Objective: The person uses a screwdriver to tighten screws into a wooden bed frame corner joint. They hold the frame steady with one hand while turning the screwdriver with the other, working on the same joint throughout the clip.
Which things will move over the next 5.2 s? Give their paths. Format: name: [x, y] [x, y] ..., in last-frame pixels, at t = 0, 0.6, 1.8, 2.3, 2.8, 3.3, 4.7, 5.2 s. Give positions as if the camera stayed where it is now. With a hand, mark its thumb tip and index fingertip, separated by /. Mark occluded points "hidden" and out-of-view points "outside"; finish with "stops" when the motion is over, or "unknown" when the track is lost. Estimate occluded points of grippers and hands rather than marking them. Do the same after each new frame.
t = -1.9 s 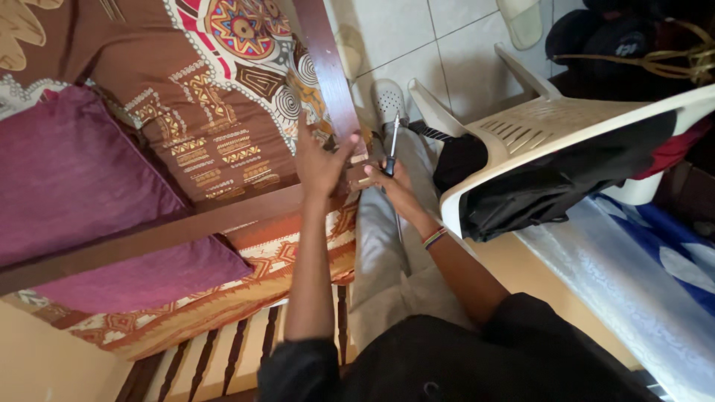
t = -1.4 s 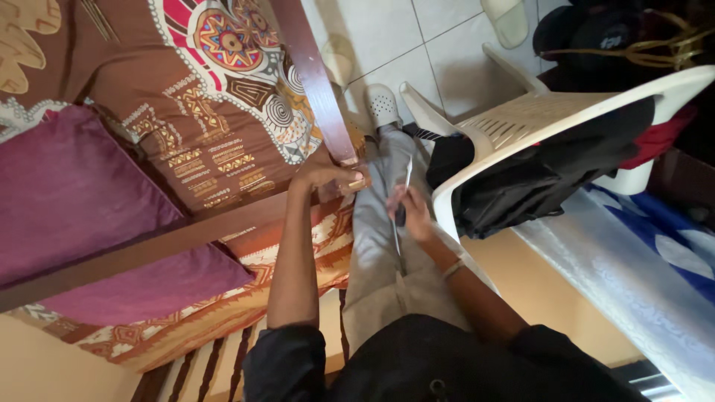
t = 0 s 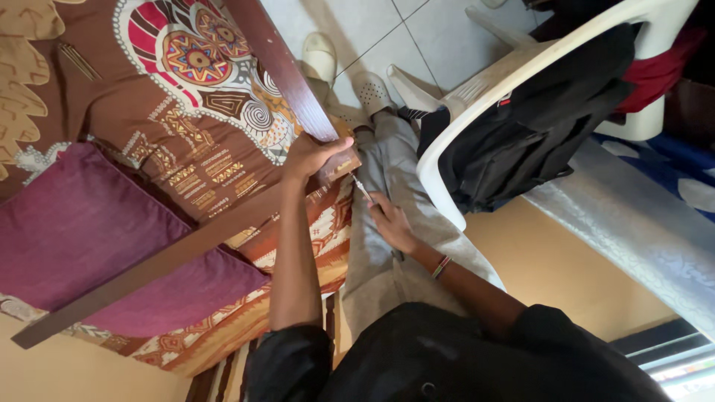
left hand: [348, 141]/[341, 135] [335, 114]/[317, 141] [340, 117]/[316, 135] [338, 116]/[318, 131] [338, 119]/[313, 137] [339, 117]/[316, 134] [339, 109]/[313, 128] [334, 105]/[316, 124]
right hand: [372, 207]/[368, 200] [374, 199]/[371, 191] [373, 200]/[368, 193] [374, 199]/[370, 191] [365, 196]/[369, 211] [367, 205]/[370, 207] [366, 193]/[372, 218] [375, 206]/[379, 201]

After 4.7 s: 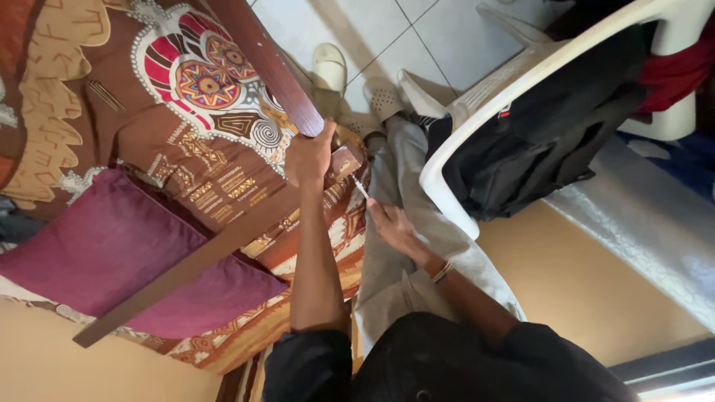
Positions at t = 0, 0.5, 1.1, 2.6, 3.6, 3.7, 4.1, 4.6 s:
black-handled screwdriver: [368, 199] [378, 203] [370, 191] [380, 184] [385, 186] [385, 189] [384, 194] [379, 201]
dark wooden bed frame section: [342, 163] [339, 164] [332, 147] [335, 140] [339, 137] [339, 143] [336, 153] [329, 161]
left hand: [333, 120]/[312, 140] [327, 117]/[314, 136] [320, 107]/[288, 116] [322, 90]/[293, 97] [327, 174]/[327, 111] [320, 175]/[326, 117] [332, 183]/[300, 117] [309, 85]/[300, 84]
right hand: [370, 200]/[379, 224] [378, 213]/[383, 207] [367, 197]/[369, 188] [378, 192]/[376, 169] [395, 183]/[371, 194] [393, 187]/[369, 197] [388, 191]/[369, 198] [384, 199]/[364, 213]

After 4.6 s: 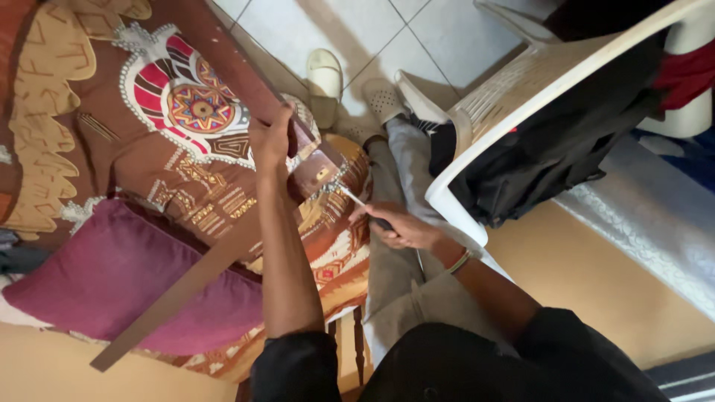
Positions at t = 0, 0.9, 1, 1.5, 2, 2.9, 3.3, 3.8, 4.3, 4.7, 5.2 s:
black-handled screwdriver: [366, 209] [352, 205] [358, 210] [354, 213] [363, 215] [360, 216] [356, 210] [356, 212] [352, 206] [363, 210] [363, 199]
left hand: [288, 98]/[281, 97] [274, 106]/[266, 106] [275, 106]/[267, 104] [276, 105]/[271, 105] [276, 109]/[269, 104] [275, 108]/[271, 105] [274, 106]/[255, 94] [278, 110]/[278, 110] [278, 103]/[279, 109] [278, 104]/[281, 112] [277, 101]/[273, 104]
right hand: [371, 207]/[352, 222] [354, 209]/[357, 207] [361, 205]/[356, 221] [357, 210]/[354, 225] [370, 208]/[360, 225] [370, 209]/[358, 222] [353, 211]/[356, 204] [366, 209]/[348, 215] [347, 221]/[360, 222] [373, 205]/[363, 215] [359, 208]/[370, 206]

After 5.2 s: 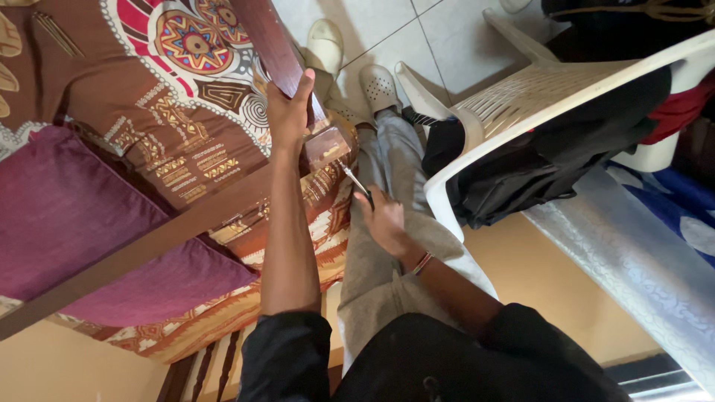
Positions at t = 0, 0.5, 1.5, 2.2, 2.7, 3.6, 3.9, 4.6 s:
black-handled screwdriver: [364, 191] [362, 200] [362, 198] [365, 201] [368, 207] [374, 197] [381, 206] [382, 205]
dark wooden bed frame section: [325, 147] [324, 150] [325, 153] [325, 150] [329, 152] [337, 150] stops
left hand: [308, 72]/[298, 75] [308, 79]/[305, 89] [306, 82]/[300, 82] [313, 80]/[309, 84] [324, 83]/[315, 90] [333, 83]/[320, 95] [337, 89]/[321, 104] [335, 85]/[321, 98]
right hand: [360, 199]/[369, 199] [371, 198]/[351, 200] [358, 202]/[357, 210] [374, 199]/[357, 207] [369, 203]/[362, 210] [369, 207]/[370, 202] [383, 199]/[373, 201] [385, 200]/[378, 208]

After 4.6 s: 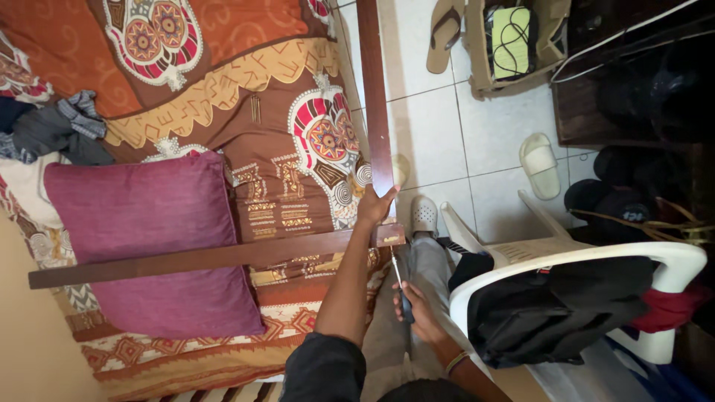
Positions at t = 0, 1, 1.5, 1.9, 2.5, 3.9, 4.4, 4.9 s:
black-handled screwdriver: [400, 287] [395, 287] [396, 287] [395, 283] [412, 294] [261, 59] [273, 67] [273, 67]
dark wooden bed frame section: [389, 234] [390, 234] [390, 233] [391, 236] [386, 231] [401, 246] stops
left hand: [398, 187]/[378, 189] [400, 189]/[377, 187] [399, 187]/[375, 184] [399, 188]/[375, 183] [395, 188]/[375, 184] [215, 129]/[191, 129] [255, 149]/[231, 145] [255, 147]/[230, 141]
right hand: [405, 283]/[395, 288] [399, 286]/[393, 283] [402, 286]/[391, 283] [393, 285]/[390, 280] [421, 269]/[416, 292] [312, 75]/[307, 70] [284, 93]/[280, 76] [280, 95]/[283, 96]

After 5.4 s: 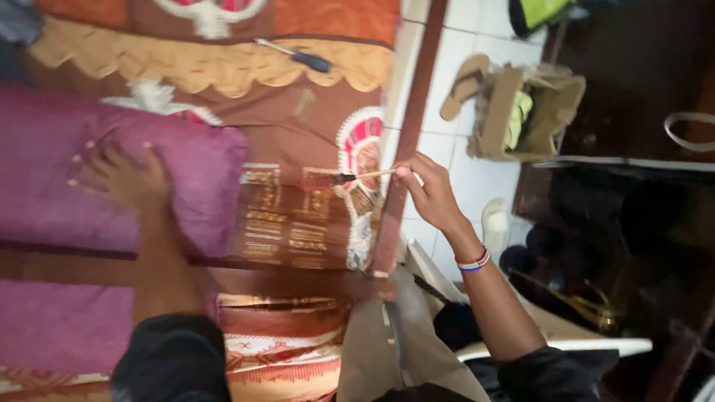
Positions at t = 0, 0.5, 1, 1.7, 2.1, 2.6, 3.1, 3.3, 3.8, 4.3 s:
red-handled screwdriver: [349, 178] [463, 314] [429, 327] [404, 308] [378, 299] [398, 308] [407, 301] [406, 305] [401, 302] [407, 314]
dark wooden bed frame section: [379, 288] [379, 288] [379, 288] [379, 288] [359, 242] [391, 249] [388, 248] [388, 249] [388, 250] [398, 253]
left hand: [148, 144]/[105, 140] [359, 247]/[353, 230] [429, 310]/[427, 323] [396, 290]/[379, 284] [400, 237]/[367, 205] [439, 233]/[399, 223] [434, 230]/[396, 221] [433, 230]/[395, 221] [432, 231]/[396, 222] [443, 237]/[409, 226]
right hand: [399, 165]/[396, 171] [497, 262]/[478, 267] [462, 295]/[450, 294] [415, 294]/[406, 295] [384, 301]/[380, 297] [405, 311]/[401, 308] [416, 307]/[409, 304] [414, 309]/[409, 306] [409, 304]/[402, 306] [413, 313]/[409, 313]

